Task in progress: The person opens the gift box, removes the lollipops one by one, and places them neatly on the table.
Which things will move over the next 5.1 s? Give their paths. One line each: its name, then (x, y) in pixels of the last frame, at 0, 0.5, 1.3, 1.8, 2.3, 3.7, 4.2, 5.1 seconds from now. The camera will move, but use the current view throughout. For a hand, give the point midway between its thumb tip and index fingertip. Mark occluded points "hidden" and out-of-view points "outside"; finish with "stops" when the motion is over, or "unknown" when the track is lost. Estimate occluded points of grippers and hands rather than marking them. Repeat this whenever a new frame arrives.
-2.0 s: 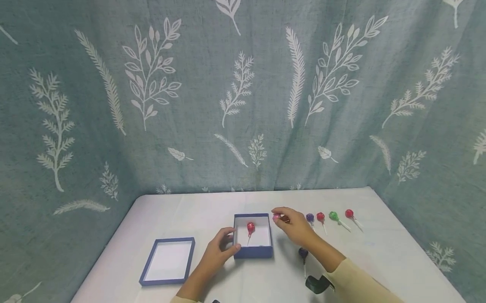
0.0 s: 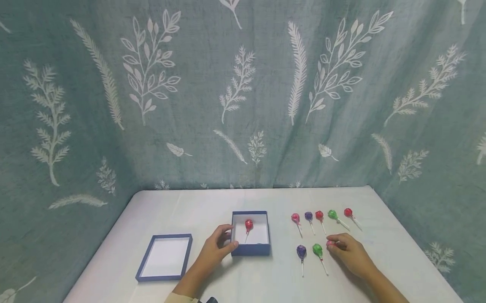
right hand: (320, 241) (320, 242) (322, 241) (323, 241) (320, 232) (258, 221) (245, 221) (236, 223)

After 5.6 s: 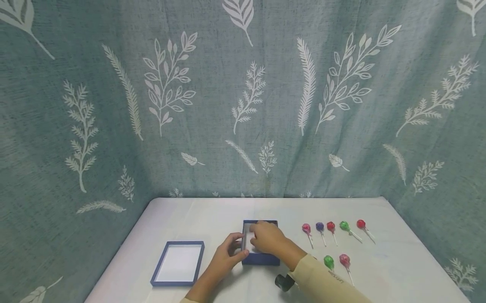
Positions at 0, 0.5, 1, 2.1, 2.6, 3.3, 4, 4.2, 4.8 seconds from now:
red lollipop: hidden hidden hidden (256, 229) (269, 222) (290, 221) (318, 228) (326, 232) (346, 240)
right hand: (245, 235) (244, 235) (244, 239) (246, 226) (259, 219) (280, 221) (308, 227) (315, 230) (335, 238)

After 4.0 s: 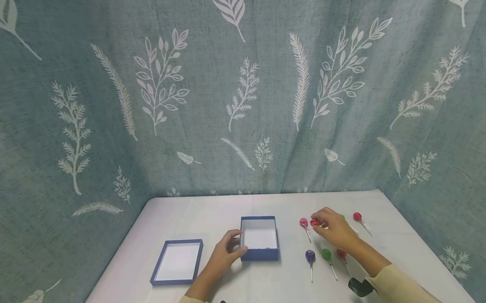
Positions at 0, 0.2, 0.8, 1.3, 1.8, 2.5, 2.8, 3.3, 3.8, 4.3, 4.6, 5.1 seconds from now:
red lollipop: (315, 222) (323, 226) (342, 233) (353, 242) (359, 248) stops
right hand: (305, 221) (312, 224) (332, 232) (343, 241) (349, 246) (348, 248) (345, 243) (326, 229) (297, 222) (259, 226) (246, 226) (239, 244)

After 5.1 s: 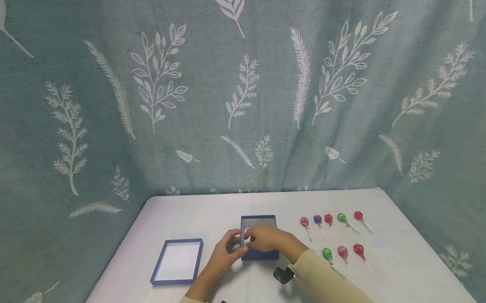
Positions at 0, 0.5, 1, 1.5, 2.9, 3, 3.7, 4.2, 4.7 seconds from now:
green and red lollipop: hidden hidden hidden hidden (266, 217) (272, 217) (324, 230) (362, 233) (376, 240)
right hand: (239, 243) (243, 246) (244, 247) (245, 247) (258, 215) (262, 213) (314, 224) (348, 228) (361, 235)

